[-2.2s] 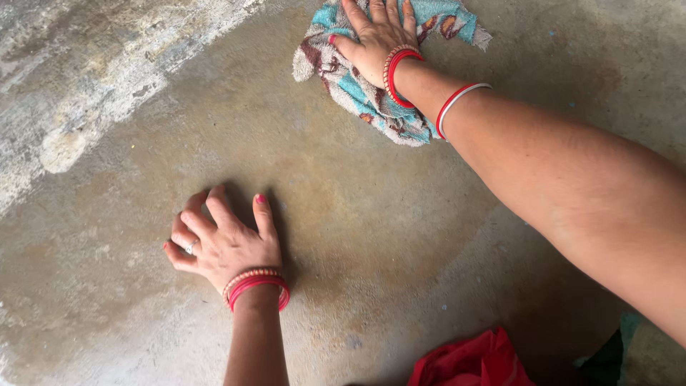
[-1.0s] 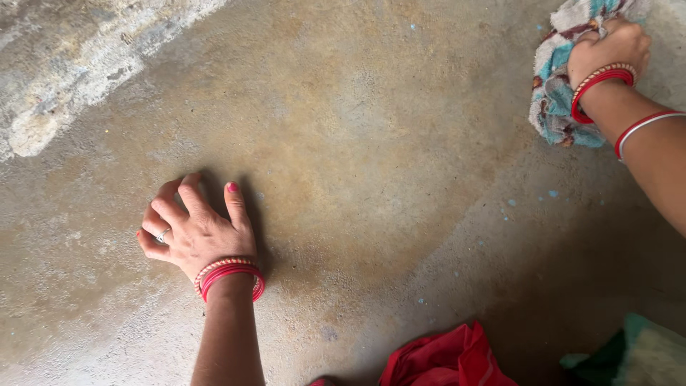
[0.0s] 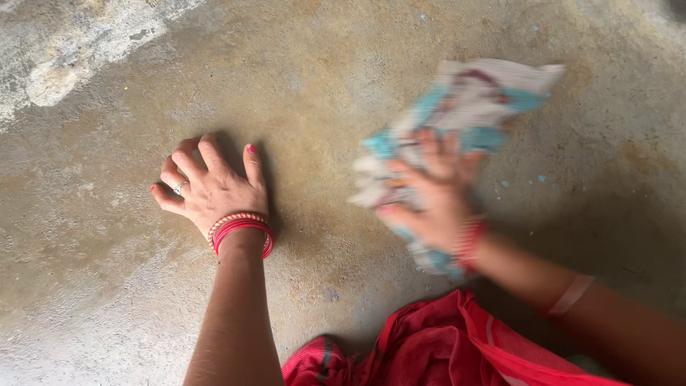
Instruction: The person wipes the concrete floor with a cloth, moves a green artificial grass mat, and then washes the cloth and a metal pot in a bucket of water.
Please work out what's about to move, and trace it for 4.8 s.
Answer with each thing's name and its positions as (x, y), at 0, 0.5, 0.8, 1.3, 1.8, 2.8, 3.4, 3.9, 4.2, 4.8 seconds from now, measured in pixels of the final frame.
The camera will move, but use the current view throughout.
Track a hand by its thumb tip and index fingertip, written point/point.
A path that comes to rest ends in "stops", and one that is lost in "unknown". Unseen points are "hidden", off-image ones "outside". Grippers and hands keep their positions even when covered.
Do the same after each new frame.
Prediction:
beige and teal patterned cloth: (445, 139) (350, 85) (345, 86) (338, 91) (338, 99) (203, 224) (204, 236) (204, 236) (191, 215) (171, 144)
left hand: (252, 149)/(205, 138) (252, 152)/(208, 141) (222, 173)/(175, 157) (105, 286)/(70, 300) (121, 265)/(75, 282) (121, 266)/(71, 276) (129, 270)/(73, 277) (124, 258)/(72, 271) (122, 263)/(68, 274) (126, 266)/(76, 276)
right hand: (387, 209)/(393, 162) (280, 130)/(293, 78) (279, 126)/(292, 78) (276, 124)/(291, 77) (284, 123)/(304, 77) (192, 296)/(170, 232) outside/(33, 364) outside (176, 310)/(171, 270) (130, 171)/(118, 105)

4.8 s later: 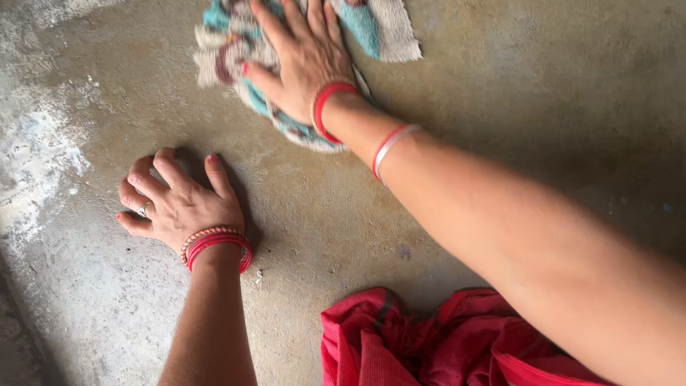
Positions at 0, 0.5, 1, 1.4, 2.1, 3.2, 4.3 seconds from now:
beige and teal patterned cloth: (295, 48) (285, 50) (284, 58) (284, 98) (281, 98) (282, 77) (49, 292)
left hand: (215, 159)/(170, 154) (215, 157)/(166, 153) (216, 161)/(168, 154) (208, 152)/(160, 147) (236, 172)/(190, 146) (239, 174)/(189, 141) (127, 158)/(86, 115)
right hand: (246, 65)/outside (246, 50)/outside (255, 55)/(254, 6) (283, 140)/(271, 87) (286, 139)/(275, 85) (285, 138)/(275, 82) (158, 332)/(112, 293)

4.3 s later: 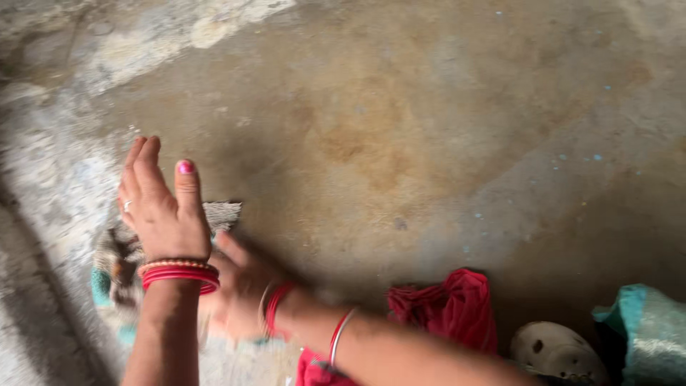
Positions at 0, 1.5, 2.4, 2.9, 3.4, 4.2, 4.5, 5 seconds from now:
beige and teal patterned cloth: (134, 273) (336, 98) (233, 267) (533, 168) (506, 106) (155, 210) (170, 103) (160, 102)
left hand: (189, 163)/(154, 140) (258, 163)/(217, 157) (159, 167)/(163, 157) (210, 146)/(202, 140) outside (53, 282)/outside (67, 263)/(0, 253) (52, 261)/(0, 251)
right hand: (207, 324)/(168, 290) (356, 125)/(351, 88) (251, 364)/(201, 358) (601, 201)/(572, 177) (476, 140)/(474, 115) (201, 191)/(174, 195) (214, 102)/(186, 88) (204, 99)/(177, 88)

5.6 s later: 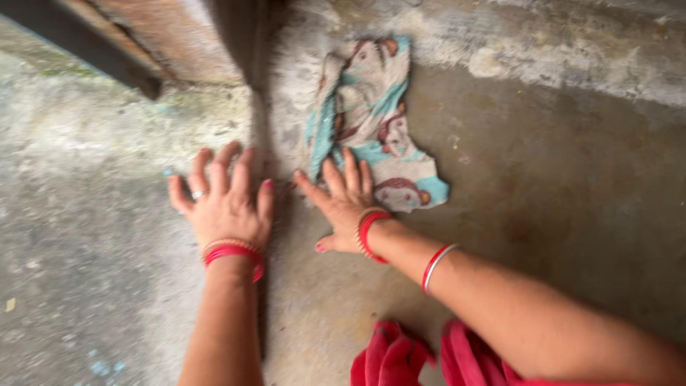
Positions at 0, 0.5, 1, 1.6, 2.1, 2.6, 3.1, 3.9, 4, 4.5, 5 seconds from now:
beige and teal patterned cloth: (370, 127) (381, 112) (380, 101) (341, 199) outside outside outside outside stops
left hand: (269, 185)/(250, 153) (305, 164)/(267, 138) (296, 210)/(256, 202) (276, 366)/(227, 361) outside unknown
right hand: (320, 249)/(299, 171) (303, 231)/(296, 160) (316, 218)/(300, 167) outside outside unknown

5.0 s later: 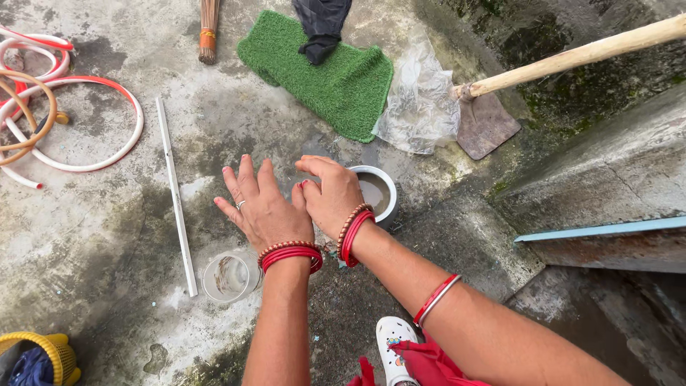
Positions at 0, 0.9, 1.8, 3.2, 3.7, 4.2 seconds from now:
left hand: (298, 188)/(267, 162) (219, 69)/(193, 42) (252, 16)/outside (323, 76)/(316, 54) (323, 82)/(317, 63) (328, 84)/(322, 62)
right hand: (308, 180)/(299, 162) (237, 58)/(234, 44) (262, 12)/(262, 3) (347, 95)/(376, 96) (353, 104)/(381, 113) (361, 104)/(382, 110)

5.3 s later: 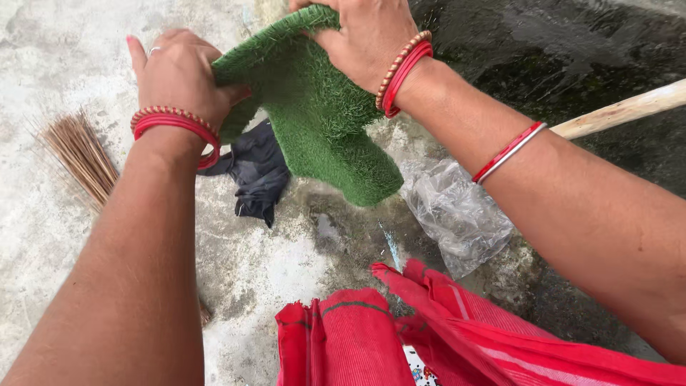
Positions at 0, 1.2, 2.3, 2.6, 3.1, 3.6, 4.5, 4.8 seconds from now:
green artificial grass mat: (311, 107) (677, 217) outside outside outside outside outside outside
left hand: (247, 90)/(225, 67) (672, 108)/(685, 104) outside outside outside outside outside outside
right hand: (310, 33)/(300, 14) outside outside outside outside outside outside outside

